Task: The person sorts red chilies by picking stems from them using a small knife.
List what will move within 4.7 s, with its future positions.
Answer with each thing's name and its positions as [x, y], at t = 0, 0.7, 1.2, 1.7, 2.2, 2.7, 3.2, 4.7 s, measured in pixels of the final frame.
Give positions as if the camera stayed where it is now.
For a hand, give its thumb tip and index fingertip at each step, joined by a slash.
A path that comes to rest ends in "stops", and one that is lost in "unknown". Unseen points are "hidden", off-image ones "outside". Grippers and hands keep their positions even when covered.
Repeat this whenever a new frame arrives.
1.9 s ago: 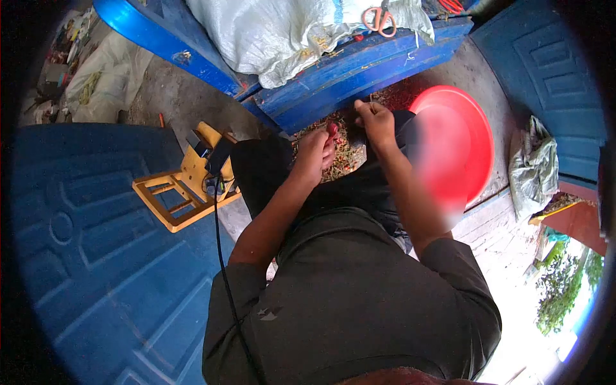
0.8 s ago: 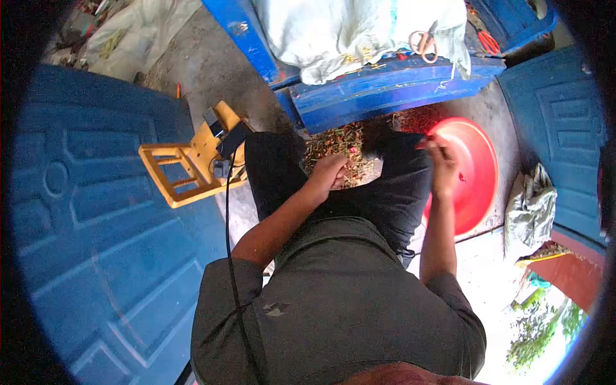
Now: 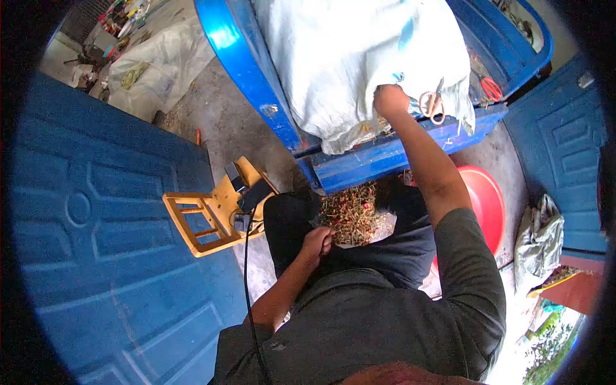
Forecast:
plump dried red chili: hidden hidden [402, 115] [416, 143] [425, 163] hidden hidden hidden
dark red chili: hidden hidden [386, 125] [386, 125] [386, 125] [386, 125] [388, 124] [405, 190]
left hand: [328, 229]/[333, 233] [332, 222]/[338, 227] [333, 226]/[339, 230] [336, 227]/[341, 231] [340, 231]/[344, 235] [342, 230]/[345, 234] [334, 235]/[339, 238] [340, 235]/[343, 239]
right hand: [378, 93]/[382, 93] [370, 113]/[369, 100] [398, 116]/[399, 111] [410, 144]/[416, 135] [416, 166]/[420, 155] [431, 171]/[437, 162] [383, 130]/[387, 119] [410, 179]/[401, 181]

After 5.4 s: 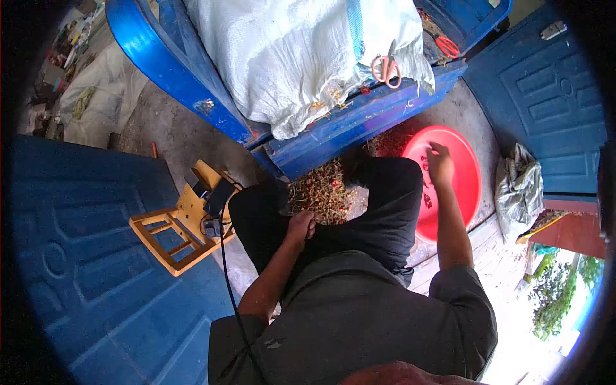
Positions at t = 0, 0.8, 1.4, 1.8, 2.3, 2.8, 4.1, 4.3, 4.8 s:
dark red chili: hidden hidden hidden [331, 106] [331, 106] [331, 121] [339, 126] [349, 125] [365, 135]
right hand: [428, 150]/[431, 145] [294, 50]/[295, 45] [289, 70]/[289, 66] [318, 73]/[317, 71] [332, 103]/[334, 97] [331, 115]/[330, 103] [345, 112]/[340, 117] [352, 115]/[348, 118] [362, 117]/[359, 121]

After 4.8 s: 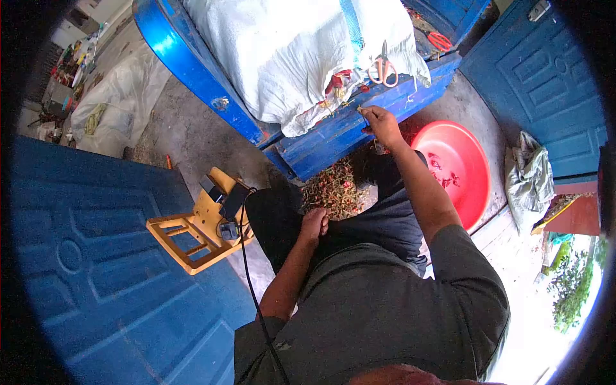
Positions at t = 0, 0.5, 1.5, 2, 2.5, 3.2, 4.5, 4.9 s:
dark red chili: [368, 129] [365, 149] [382, 164] hidden hidden hidden hidden hidden
long dried red chili: hidden hidden hidden hidden hidden [379, 88] [360, 128] hidden
right hand: [363, 111]/[361, 115] [358, 117]/[348, 128] [365, 140]/[364, 138] [413, 129]/[417, 121] [336, 81]/[336, 77] [347, 97]/[347, 84] [364, 91]/[366, 83] [371, 87]/[368, 87]

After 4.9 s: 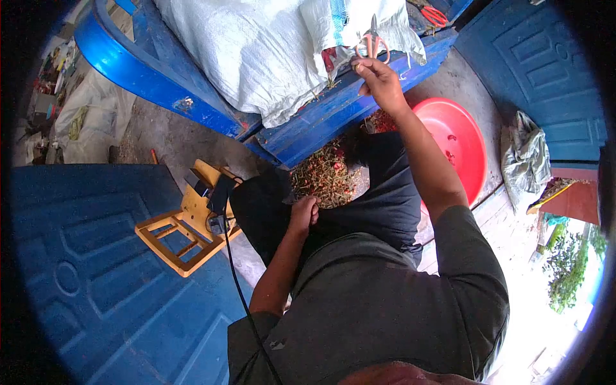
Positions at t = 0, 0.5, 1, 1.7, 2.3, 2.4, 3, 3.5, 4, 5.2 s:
long dried red chili: hidden hidden hidden [345, 143] hidden hidden hidden [344, 179] [346, 176] [339, 177]
pointed dried red chili: [360, 65] [349, 108] [423, 115] hidden hidden hidden hidden hidden hidden hidden
left hand: [313, 198]/[319, 201] [314, 200]/[319, 203] [315, 199]/[320, 202] [325, 191]/[331, 195] [328, 184]/[332, 189] [326, 184]/[330, 189] [330, 180]/[335, 185] [322, 195]/[329, 200] [322, 207]/[327, 211] [321, 204]/[326, 208]
right hand: [359, 68]/[356, 67] [361, 84]/[352, 84] [431, 105]/[424, 101] [350, 176]/[350, 170] [338, 152]/[338, 147] [337, 152]/[337, 147] [331, 147]/[330, 150] [341, 170]/[333, 164] [353, 169]/[342, 168] [354, 158]/[333, 164]

